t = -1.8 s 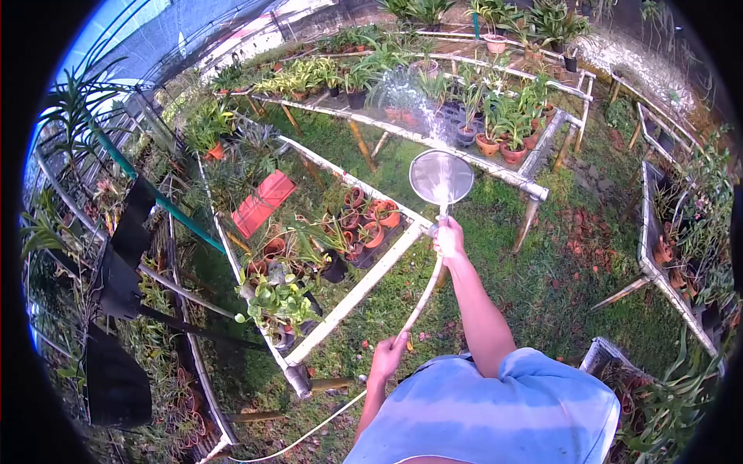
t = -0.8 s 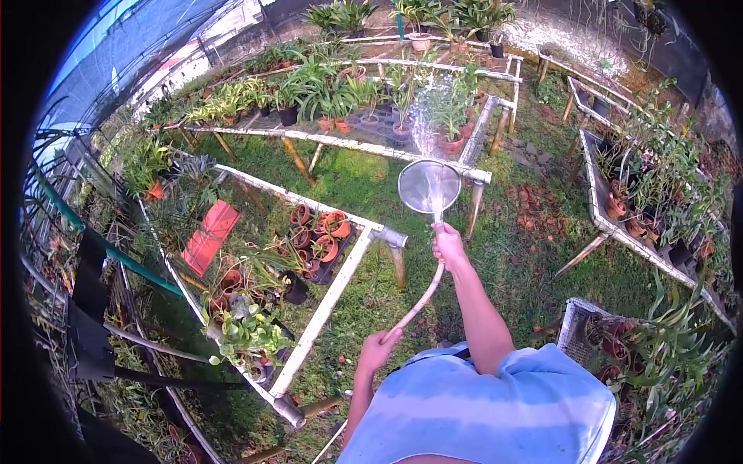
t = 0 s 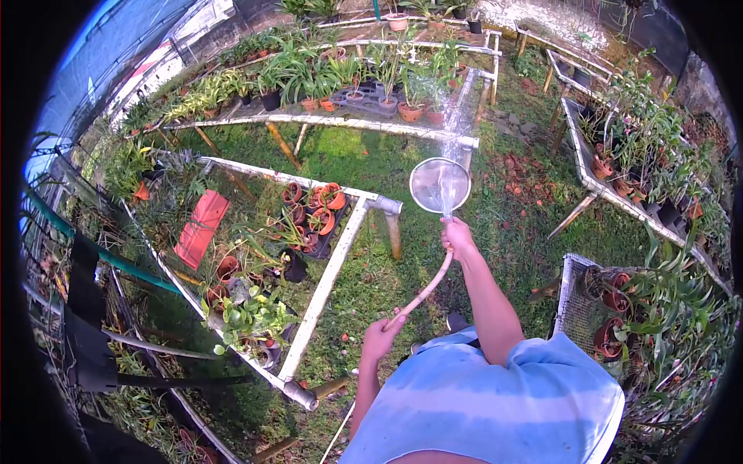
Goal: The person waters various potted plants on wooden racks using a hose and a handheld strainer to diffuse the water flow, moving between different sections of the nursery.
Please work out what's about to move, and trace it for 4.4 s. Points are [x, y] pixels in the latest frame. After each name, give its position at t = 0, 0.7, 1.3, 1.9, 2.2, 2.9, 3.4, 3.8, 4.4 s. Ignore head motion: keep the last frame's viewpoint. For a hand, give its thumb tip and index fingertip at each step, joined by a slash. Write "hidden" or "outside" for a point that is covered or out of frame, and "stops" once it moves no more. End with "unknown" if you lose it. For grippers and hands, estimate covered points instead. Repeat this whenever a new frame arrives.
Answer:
round metal mesh strainer: [440, 187] [362, 175] [313, 157] [306, 111] [312, 96] [308, 102] [313, 101] [303, 107] [339, 105]
cream garden hose: [427, 291] [396, 283] [365, 264] [366, 196] [365, 171] [361, 177] [360, 186] [360, 185] [371, 189]
left hand: [403, 319]/[393, 336] [385, 319]/[383, 336] [366, 309]/[372, 323] [374, 225]/[382, 244] [376, 199]/[384, 218] [368, 207]/[377, 227] [369, 219]/[373, 239] [368, 219]/[375, 236] [373, 226]/[376, 245]
right hand: [446, 220]/[441, 220] [382, 203]/[381, 207] [336, 185]/[331, 189] [329, 134]/[325, 136] [332, 117]/[327, 121] [330, 122]/[326, 127] [332, 125]/[328, 130] [325, 130]/[322, 134] [353, 130]/[349, 134]

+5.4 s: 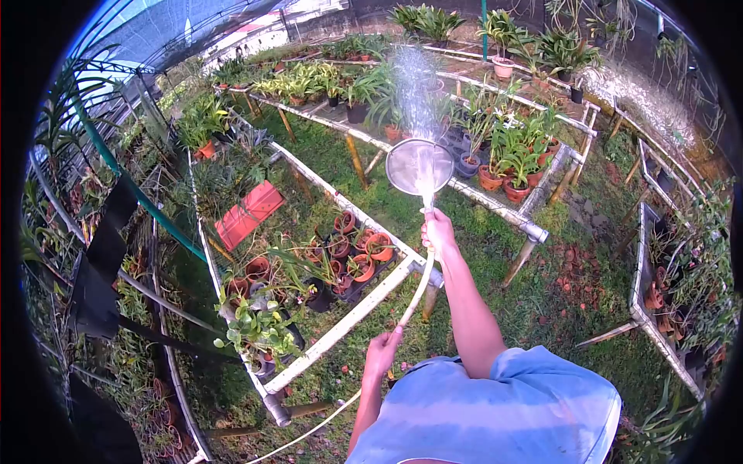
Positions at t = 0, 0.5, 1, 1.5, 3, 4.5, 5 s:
round metal mesh strainer: [420, 167] [432, 172] [440, 176] [407, 185] [461, 246] [446, 264] [509, 272]
cream garden hose: [419, 293] [426, 294] [429, 294] [416, 303] [439, 349] [425, 372] [460, 379]
left hand: [399, 330]/[398, 346] [402, 330]/[399, 347] [405, 330]/[401, 349] [397, 336]/[397, 352] [413, 376]/[406, 387] [399, 398]/[387, 409] [434, 396]/[420, 404]
right hand: [428, 211]/[421, 212] [438, 215]/[432, 217] [444, 219]/[438, 219] [420, 223]/[414, 225] [462, 285]/[455, 285] [447, 305]/[440, 305] [500, 316]/[494, 314]

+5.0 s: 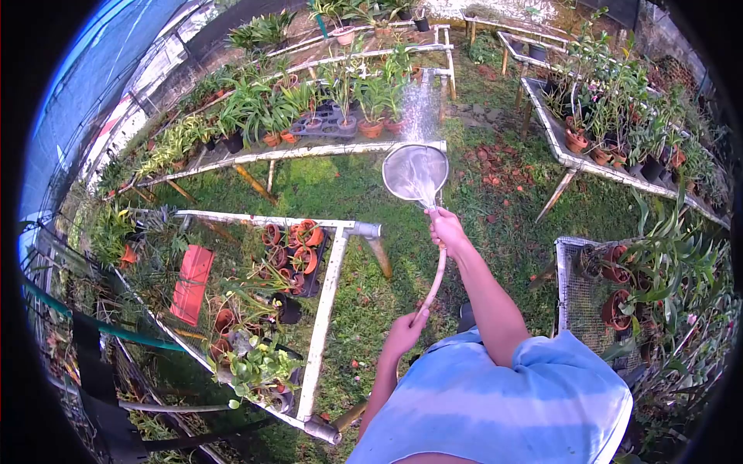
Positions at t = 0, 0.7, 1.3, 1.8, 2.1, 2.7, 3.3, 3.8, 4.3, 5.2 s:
round metal mesh strainer: [416, 173] [435, 106] [403, 101] [341, 114] [337, 110] [342, 109] [325, 75] [321, 101] [329, 88] [332, 77]
cream garden hose: [437, 283] [457, 186] [436, 163] [390, 193] [395, 231] [403, 227] [423, 218] [378, 259] [437, 175] [385, 184]
left hand: [426, 312]/[421, 329] [451, 211]/[450, 235] [436, 181]/[435, 204] [395, 228]/[395, 242] [398, 325]/[402, 340] [468, 255]/[482, 269] [470, 338]/[469, 341] [494, 328]/[499, 335] [492, 170]/[514, 182] [478, 285]/[479, 304]
right hand: [432, 211]/[427, 214] [448, 136]/[443, 139] [420, 123]/[417, 126] [365, 135]/[364, 140] [362, 128]/[363, 134] [350, 123]/[353, 123] [340, 82]/[340, 84] [330, 115]/[334, 115] [343, 113]/[340, 117] [351, 90]/[348, 95]

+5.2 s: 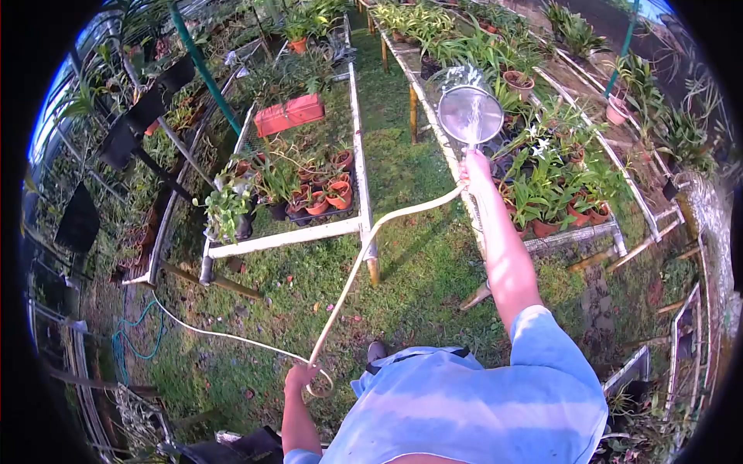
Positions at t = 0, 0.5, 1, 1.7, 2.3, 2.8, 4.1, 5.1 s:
round metal mesh strainer: [470, 116] [441, 129] [453, 110] [468, 99] [473, 94] [486, 103] [423, 96] [459, 135]
cream garden hose: [363, 249] [307, 203] [396, 240] [439, 220] [434, 209] [437, 211] [392, 210] [394, 244]
left hand: [319, 368]/[308, 372] [302, 296]/[303, 301] [336, 275]/[328, 277] [385, 257]/[377, 272] [386, 239]/[381, 255] [384, 244]/[377, 259] [343, 248]/[337, 266] [337, 263]/[335, 275]
right hand: [469, 149]/[463, 150] [439, 169]/[431, 167] [455, 153]/[451, 155] [471, 138]/[466, 141] [475, 131]/[469, 132] [483, 139]/[477, 139] [426, 132]/[420, 135] [452, 175]/[447, 179]

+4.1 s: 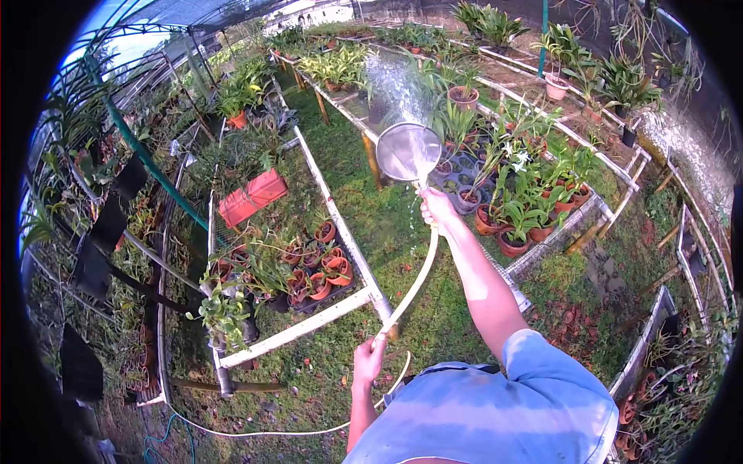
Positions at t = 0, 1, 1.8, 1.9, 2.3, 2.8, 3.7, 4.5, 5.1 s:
round metal mesh strainer: [409, 153] [457, 184] [479, 213] [485, 215] [469, 228] [464, 276] [436, 273] [526, 274] [558, 264]
cream garden hose: [418, 282] [431, 313] [460, 340] [464, 345] [456, 359] [418, 386] [413, 389] [492, 379] [520, 366]
left hand: [383, 335]/[381, 354] [381, 351]/[381, 361] [427, 376]/[416, 388] [430, 379]/[419, 392] [420, 388]/[408, 400] [379, 407]/[372, 409] [374, 415]/[368, 419] [456, 400]/[441, 407] [488, 388]/[467, 400]
right hand: [423, 191]/[416, 195] [463, 227]/[459, 231] [480, 261]/[472, 261] [486, 265]/[477, 265] [476, 278]/[467, 279] [458, 317]/[451, 316] [438, 317]/[432, 316] [524, 314]/[518, 313] [551, 303]/[545, 302]

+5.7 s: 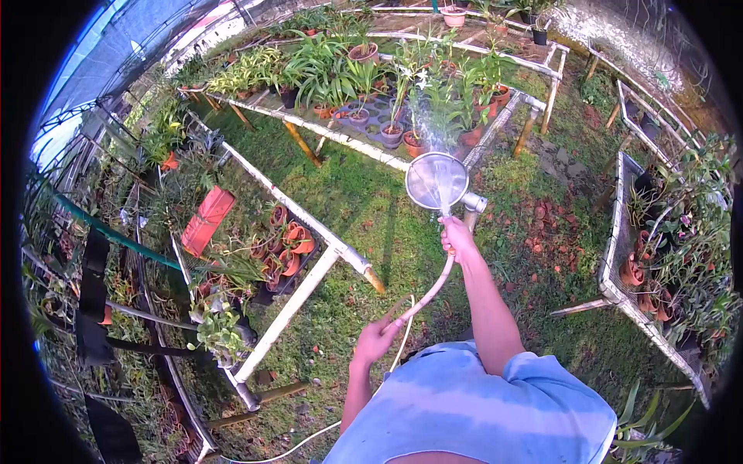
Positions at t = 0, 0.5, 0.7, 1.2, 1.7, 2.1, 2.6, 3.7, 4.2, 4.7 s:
round metal mesh strainer: [437, 182] [372, 210] [386, 220] [431, 222] [514, 173] [523, 120] [520, 79] [530, 40] [555, 19] [541, 26]
cream garden hose: [434, 290] [391, 317] [393, 325] [419, 325] [485, 274] [517, 219] [525, 167] [535, 95] [562, 72] [551, 86]
left hand: [400, 322]/[390, 339] [359, 351]/[352, 363] [359, 353]/[354, 364] [381, 346]/[370, 357] [446, 298]/[431, 312] [487, 243]/[473, 262] [503, 191]/[493, 210] [524, 107]/[520, 122] [555, 84]/[551, 98] [542, 105]/[538, 120]
right hand: [445, 220]/[440, 222] [391, 249]/[387, 251] [400, 256]/[397, 257] [438, 259]/[435, 259] [512, 211]/[507, 210] [531, 156]/[524, 158] [529, 111]/[523, 112] [537, 62]/[533, 63] [560, 40]/[556, 41] [549, 49]/[544, 50]

